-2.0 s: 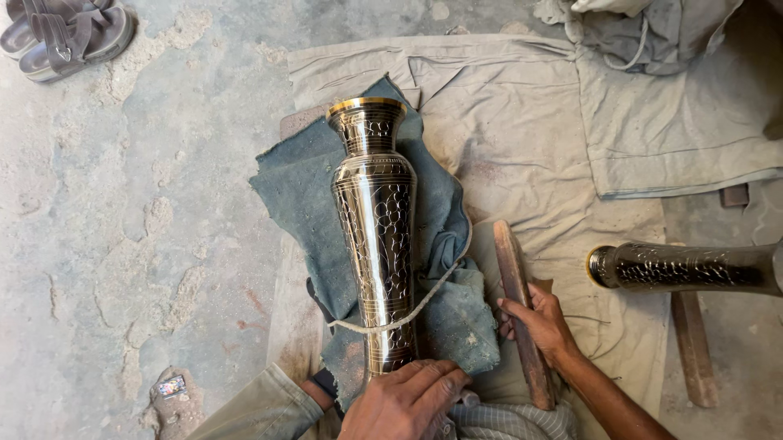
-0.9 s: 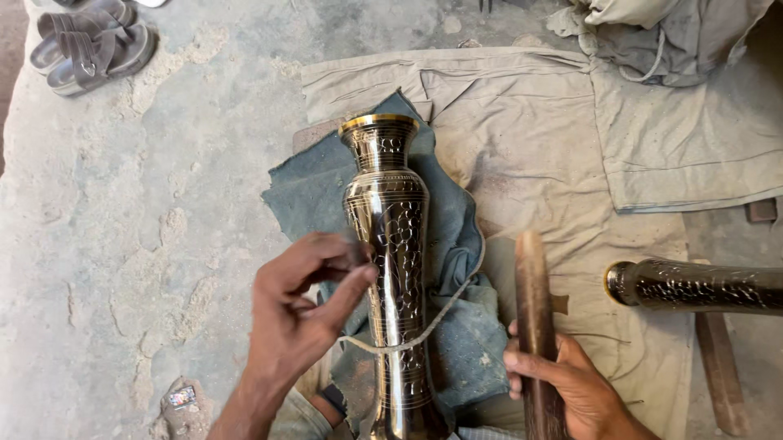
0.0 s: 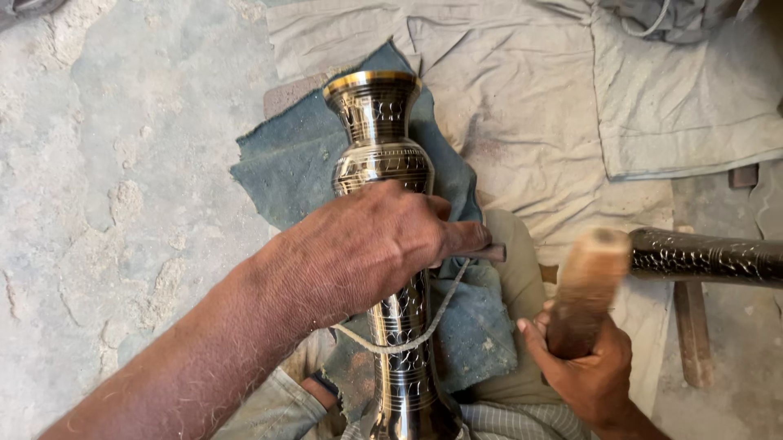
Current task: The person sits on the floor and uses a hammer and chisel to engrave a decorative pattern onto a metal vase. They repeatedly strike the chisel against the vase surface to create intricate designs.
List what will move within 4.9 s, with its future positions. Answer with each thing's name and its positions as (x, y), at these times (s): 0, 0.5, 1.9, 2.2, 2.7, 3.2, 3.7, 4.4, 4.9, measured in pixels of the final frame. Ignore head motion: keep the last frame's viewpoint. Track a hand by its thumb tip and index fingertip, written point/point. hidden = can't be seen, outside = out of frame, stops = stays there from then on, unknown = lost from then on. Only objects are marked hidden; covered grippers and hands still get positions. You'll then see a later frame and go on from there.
wooden stick mallet: (582, 306) (553, 284) (443, 53) (521, 139) (627, 168) (667, 259) (688, 269) (408, 84) (519, 131)
small steel chisel: (475, 252) (464, 251) (370, 232) (394, 211) (453, 214) (491, 259) (406, 224) (358, 246) (399, 223)
left hand: (432, 243)/(477, 242) (444, 233)/(473, 223) (392, 233)/(361, 205) (411, 237)/(390, 191) (442, 242)/(449, 201) (444, 254)/(490, 235) (411, 252)/(412, 216) (389, 247)/(359, 250) (414, 251)/(395, 212)
right hand: (527, 329)/(551, 310) (538, 328)/(561, 306) (604, 136)/(562, 79) (615, 135)/(577, 99) (608, 229)/(605, 192) (564, 272)/(586, 257) (578, 272)/(605, 264) (593, 157)/(551, 91) (583, 191)/(560, 146)

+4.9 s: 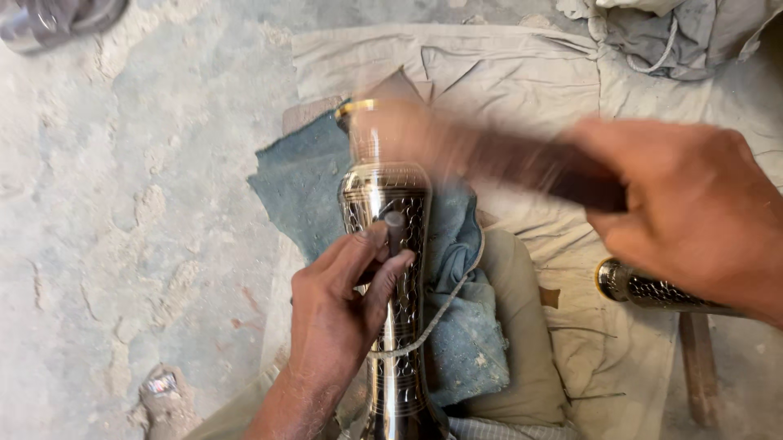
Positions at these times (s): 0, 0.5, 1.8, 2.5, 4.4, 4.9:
wooden stick mallet: (508, 156) (526, 244) (396, 149) (379, 193) hidden (684, 255)
small steel chisel: (394, 235) (429, 250) (349, 255) (345, 262) (360, 230) (389, 237)
left hand: (406, 261)/(391, 224) (428, 274)/(433, 239) (375, 265)/(351, 266) (383, 269)/(353, 263) (383, 268)/(373, 252) (396, 264)/(394, 222)
right hand: (565, 214)/(544, 171) (556, 277)/(562, 244) (565, 204)/(537, 152) (559, 211)/(540, 166) unknown

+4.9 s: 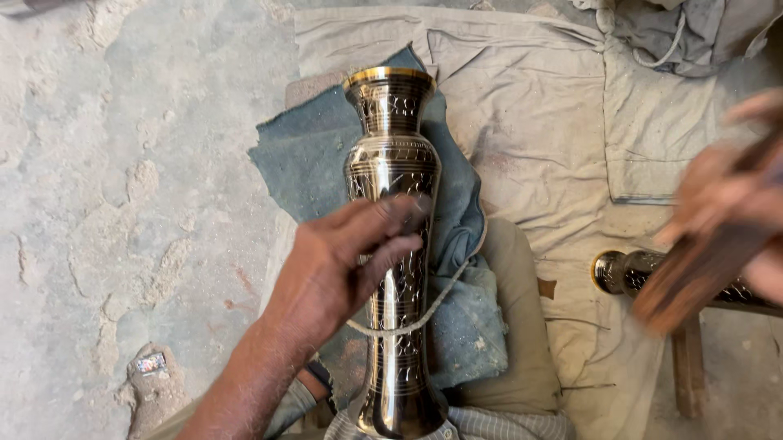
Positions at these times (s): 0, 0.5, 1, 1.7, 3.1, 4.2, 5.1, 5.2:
wooden stick mallet: (716, 244) (664, 212) (660, 226) (629, 125) (735, 201) (651, 296) (656, 188) (606, 185)
small steel chisel: (411, 214) (439, 230) (416, 220) (404, 215) (428, 236) (472, 259) (443, 225) (440, 223)
left hand: (418, 243)/(417, 199) (426, 252)/(441, 217) (423, 244)/(428, 198) (408, 247)/(397, 204) (435, 268)/(434, 219) (449, 280)/(475, 248) (435, 258)/(436, 215) (436, 257)/(438, 210)
right hand: (624, 212)/(650, 172) (575, 299)/(592, 263) (580, 301)/(590, 264) (588, 216)/(579, 152) (641, 269)/(665, 199) (562, 358)/(580, 332) (593, 290)/(600, 249) (595, 267)/(599, 229)

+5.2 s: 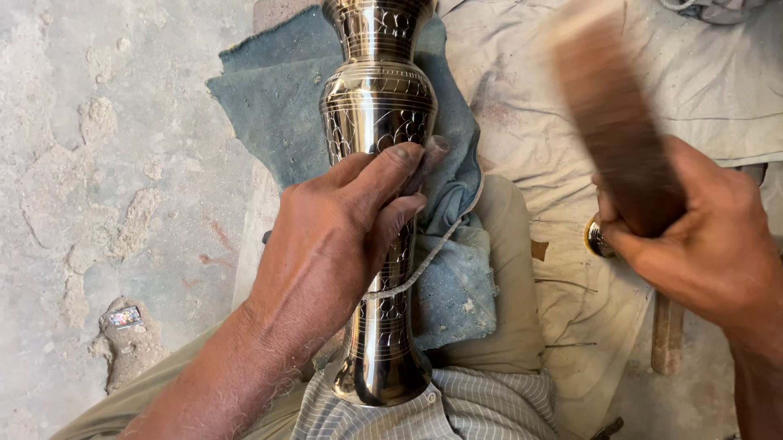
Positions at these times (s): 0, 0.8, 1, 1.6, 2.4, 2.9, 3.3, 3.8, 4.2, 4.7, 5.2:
wooden stick mallet: (618, 128) (618, 264) (607, 262) (699, 120) (457, 101) (292, 149) outside (506, 336) (520, 338) stops
small steel chisel: (425, 165) (476, 243) (469, 249) (418, 193) (348, 200) (323, 230) (234, 314) (292, 353) (281, 324) (268, 288) (337, 285)
left hand: (419, 205)/(423, 150) (429, 228)/(467, 223) (431, 233)/(461, 224) (415, 226)/(420, 179) (374, 218)/(346, 189) (362, 224)/(335, 231) (290, 268)/(266, 272) (324, 341)/(336, 339) (385, 356)/(402, 346) (302, 304)/(316, 277) (339, 294)/(342, 266)
right hand: (594, 222)/(603, 180) (548, 251)/(569, 241) (562, 259)/(579, 249) (608, 212)/(622, 192) (572, 78)/(527, 16) (614, 148)/(559, 82) (603, 130)/(631, 18) (504, 360)/(513, 326) (453, 416)/(451, 393) (424, 359)/(435, 371) (440, 344)/(438, 334)

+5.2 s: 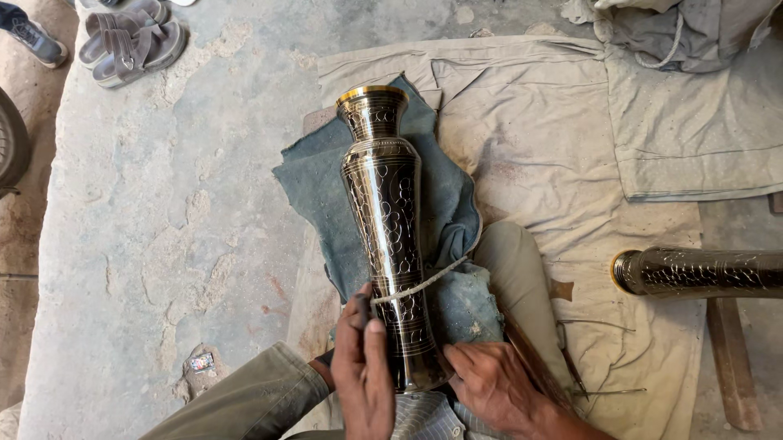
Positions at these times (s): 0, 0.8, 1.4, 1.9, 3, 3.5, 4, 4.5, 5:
wooden stick mallet: (536, 364) (580, 316) (529, 132) (369, 137) (570, 244) (540, 299) (545, 287) (601, 264) (519, 163)
small steel chisel: (362, 310) (372, 218) (401, 198) (362, 224) (447, 203) (471, 228) (466, 230) (406, 188) (366, 209)
left hand: (363, 316)/(367, 296) (391, 241)/(386, 230) (404, 226)/(395, 186) (388, 228)/(371, 227) (436, 225)/(447, 202) (446, 215)/(477, 211) (442, 216)/(473, 219) (419, 207)/(416, 182) (395, 218)/(369, 211)
right hand: (457, 367)/(453, 357) (561, 343)/(557, 305) (571, 174)/(552, 113) (539, 151)/(462, 92) (542, 299)/(553, 276) (511, 336)/(527, 322) (527, 323)/(545, 323) (548, 302)/(558, 279) (596, 200)/(579, 155)

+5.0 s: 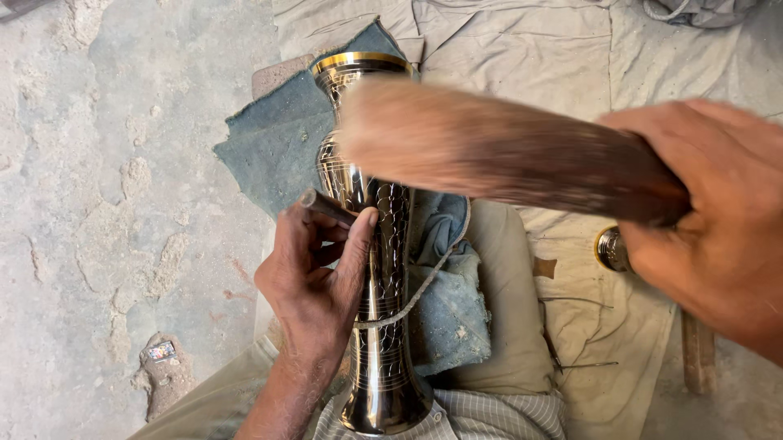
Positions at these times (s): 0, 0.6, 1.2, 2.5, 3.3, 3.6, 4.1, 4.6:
wooden stick mallet: (526, 153) (444, 96) (553, 174) (642, 305) (473, 176) (577, 98) (675, 145) (613, 203)
small steel chisel: (332, 209) (364, 197) (422, 196) (433, 222) (365, 225) (390, 205) (422, 208) (440, 216)
left hand: (369, 221)/(336, 211) (387, 221)/(366, 198) (407, 224)/(413, 183) (411, 242)/(425, 216) (384, 230)/(363, 205) (399, 234)/(385, 200) (415, 242)/(423, 199) (413, 229)/(430, 203)
right hand: (619, 205)/(605, 149) (575, 157)/(561, 120) (586, 229)/(584, 194) (530, 288)/(554, 285) (587, 183)/(567, 142) (566, 178)/(560, 136) (591, 226)/(604, 197) (564, 270)/(571, 237)

